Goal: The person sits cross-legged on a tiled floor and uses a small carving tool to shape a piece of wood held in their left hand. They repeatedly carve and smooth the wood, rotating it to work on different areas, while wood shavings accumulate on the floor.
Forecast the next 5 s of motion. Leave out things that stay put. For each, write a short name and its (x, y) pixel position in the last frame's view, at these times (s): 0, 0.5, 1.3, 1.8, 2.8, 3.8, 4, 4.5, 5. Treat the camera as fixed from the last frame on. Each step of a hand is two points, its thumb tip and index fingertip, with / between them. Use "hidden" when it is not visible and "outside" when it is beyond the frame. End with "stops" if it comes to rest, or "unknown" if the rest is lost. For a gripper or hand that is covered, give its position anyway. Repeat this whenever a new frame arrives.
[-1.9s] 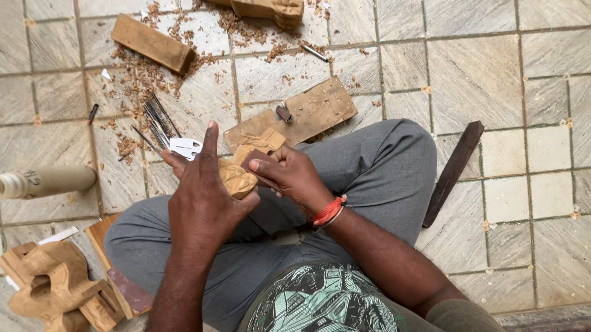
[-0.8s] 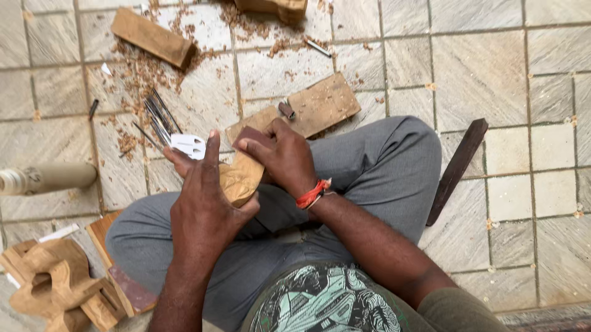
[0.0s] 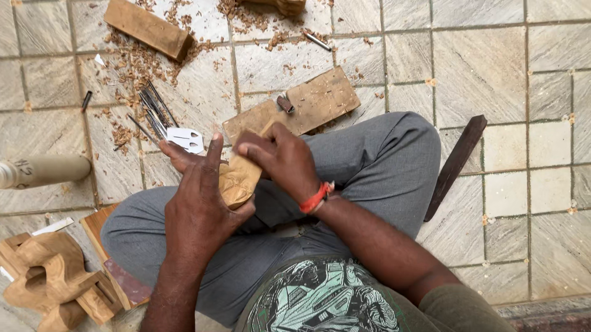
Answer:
carved wooden lion-paw leg: (245, 167) (248, 159) (250, 163) (248, 164) (249, 165) (244, 162) (245, 160) (250, 160) (253, 158)
large folded maroon sandpaper: (251, 144) (250, 164) (265, 142) (278, 149) (262, 183) hidden hidden (322, 100) (322, 100)
small folded sandpaper piece: (285, 104) (285, 104) (285, 104) (285, 104) (285, 104) (291, 101) (291, 94) (230, 172) (234, 166)
left hand: (250, 210)/(212, 140) (258, 213)/(207, 145) (258, 210)/(211, 145) (254, 210)/(203, 147) (259, 212)/(207, 139) (265, 198)/(210, 157) (260, 198)/(214, 157) (258, 205)/(221, 162) (260, 204)/(222, 164)
right hand: (244, 149)/(266, 147) (243, 161)/(259, 161) (261, 142)/(281, 141) (275, 155)/(293, 148) (281, 190)/(260, 170) (302, 107)/(308, 102) (303, 117)/(303, 99) (268, 200)/(248, 172) (273, 198)/(242, 169)

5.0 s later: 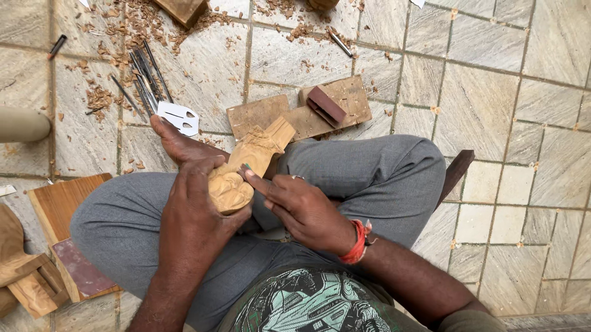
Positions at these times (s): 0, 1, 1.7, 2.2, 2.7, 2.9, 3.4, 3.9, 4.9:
carved wooden lion-paw leg: (251, 157) (249, 164) (248, 157) (241, 162) (229, 129) (228, 129) (232, 119) (230, 125) (245, 122)
small folded sandpaper piece: (245, 170) (245, 148) (252, 165) (244, 147) (242, 135) (236, 128) (240, 126) (239, 114) (231, 122)
left hand: (250, 207)/(217, 160) (253, 209)/(219, 164) (247, 203)/(211, 161) (242, 202)/(210, 154) (201, 115)/(194, 106) (208, 106)/(205, 100) (197, 81)/(204, 79) (193, 95)/(202, 92) (201, 86)/(211, 89)
right hand: (268, 204)/(242, 169) (275, 167)/(243, 143) (285, 183)/(250, 160) (269, 164)/(243, 144) (267, 162)/(248, 130) (259, 157)/(245, 126) (258, 155)/(248, 121) (254, 148)/(245, 113) (237, 159)/(234, 118)

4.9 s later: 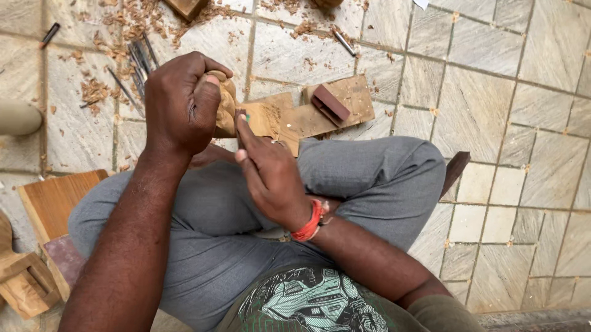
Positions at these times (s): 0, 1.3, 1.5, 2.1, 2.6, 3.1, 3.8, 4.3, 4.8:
carved wooden lion-paw leg: (251, 118) (243, 115) (241, 114) (237, 112) (238, 115) (240, 114) (228, 117) (223, 109) (226, 113)
small folded sandpaper piece: (241, 117) (251, 96) (253, 102) (263, 127) (262, 113) (259, 96) (239, 117) (225, 115) (237, 131)
left hand: (209, 79)/(218, 83) (211, 75)/(216, 78) (204, 84)/(207, 86) (196, 66)/(205, 69) (206, 77)/(210, 79) (210, 76)/(217, 78) (195, 69)/(204, 74) (194, 64)/(205, 65) (193, 64)/(205, 69)
right hand: (242, 155)/(241, 114) (263, 131)/(255, 92) (271, 137)/(257, 102) (273, 137)/(282, 108) (265, 119)/(271, 121) (262, 106)/(268, 107) (248, 130)/(247, 118) (243, 141)/(228, 120) (254, 147)/(233, 126)

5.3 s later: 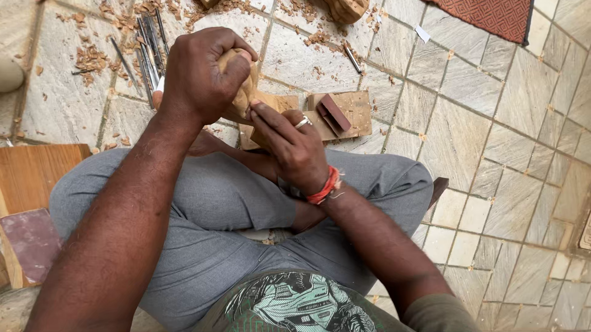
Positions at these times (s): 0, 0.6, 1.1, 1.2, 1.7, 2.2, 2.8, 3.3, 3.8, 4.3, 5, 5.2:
carved wooden lion-paw leg: (251, 100) (284, 127) (273, 135) (273, 136) (272, 131) (269, 128) (267, 131) (264, 140) (268, 136) (262, 132) (281, 108) (272, 93)
small folded sandpaper piece: (251, 109) (313, 141) (259, 152) (260, 150) (255, 139) (264, 143) (262, 136) (269, 126) (257, 132) (254, 142) (289, 126) (290, 98)
left hand: (240, 55)/(246, 60) (255, 121)/(254, 112) (237, 146)/(236, 136) (238, 148)/(237, 138) (237, 144)/(235, 136) (236, 142)/(233, 131) (234, 144)/(231, 137) (233, 148)/(229, 140) (239, 146)/(232, 138) (225, 152)/(227, 144) (288, 171)/(288, 158) (272, 137)/(269, 128)
right hand: (264, 131)/(251, 110) (321, 147)/(312, 139) (265, 160)/(260, 159) (266, 159)/(267, 158) (261, 145)/(268, 150) (269, 151)/(280, 156) (269, 143)/(281, 152) (270, 132)/(283, 143) (255, 136)/(272, 151) (256, 159)/(250, 147) (297, 129)/(284, 129) (293, 100)/(283, 104)

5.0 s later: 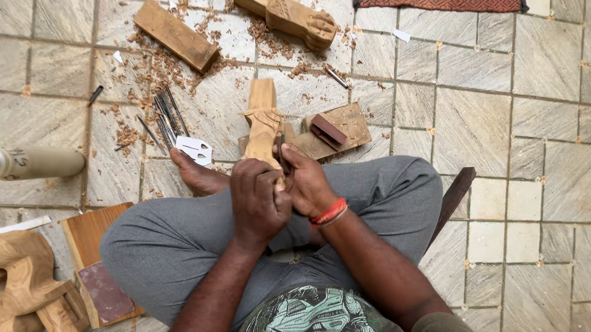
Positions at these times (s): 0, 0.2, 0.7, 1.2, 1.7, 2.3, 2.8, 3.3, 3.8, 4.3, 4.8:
carved wooden lion-paw leg: (263, 131) (260, 119) (256, 119) (241, 92) (234, 101) (229, 102) (233, 96) (236, 91) (235, 97) (242, 100) (237, 91)
small folded sandpaper piece: (280, 145) (281, 120) (289, 117) (274, 135) (259, 131) (255, 134) (262, 135) (260, 126) (269, 147) (274, 141) (272, 127)
left hand: (275, 185)/(272, 174) (266, 158)/(263, 151) (231, 88)/(232, 112) (242, 87)/(200, 65) (230, 84)/(206, 58) (218, 67)/(196, 58) (221, 60)/(215, 62) (227, 54)/(223, 69) (226, 60)/(219, 71) (226, 50)/(218, 71) (223, 53)/(210, 54)
right hand: (287, 146)/(275, 149) (283, 122)/(276, 127) (294, 121)/(291, 118) (277, 136)/(279, 133) (262, 132)/(267, 131) (257, 135)/(263, 135) (259, 134)/(269, 137) (261, 128)/(267, 132) (270, 147)/(278, 152) (273, 138)/(278, 140) (275, 128)/(281, 132)

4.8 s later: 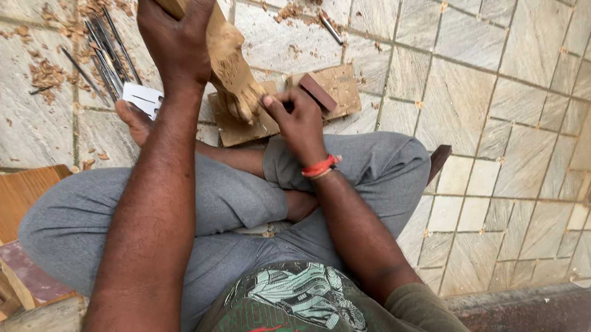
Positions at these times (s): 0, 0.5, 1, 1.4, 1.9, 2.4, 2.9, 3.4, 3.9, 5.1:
carved wooden lion-paw leg: (224, 51) (219, 46) (216, 42) (218, 47) (210, 38) (226, 129) (221, 135) (219, 131) (215, 130) (211, 144)
small folded sandpaper piece: (264, 99) (249, 87) (260, 82) (256, 79) (254, 79) (254, 100) (253, 96) (252, 93) (250, 89) (241, 137)
left hand: outside outside outside outside outside (209, 132)/(174, 100) (193, 148)/(180, 137) (181, 138)/(171, 133) (177, 142)/(164, 137) (196, 183)/(155, 149)
right hand: (267, 101)/(274, 106) (253, 93)/(264, 97) (260, 84)/(270, 91) (257, 78)/(269, 86) (254, 80)/(263, 88) (255, 96)/(255, 104) (244, 99)/(252, 106) (246, 88)/(251, 97) (255, 87)/(255, 91) (250, 146)/(243, 135)

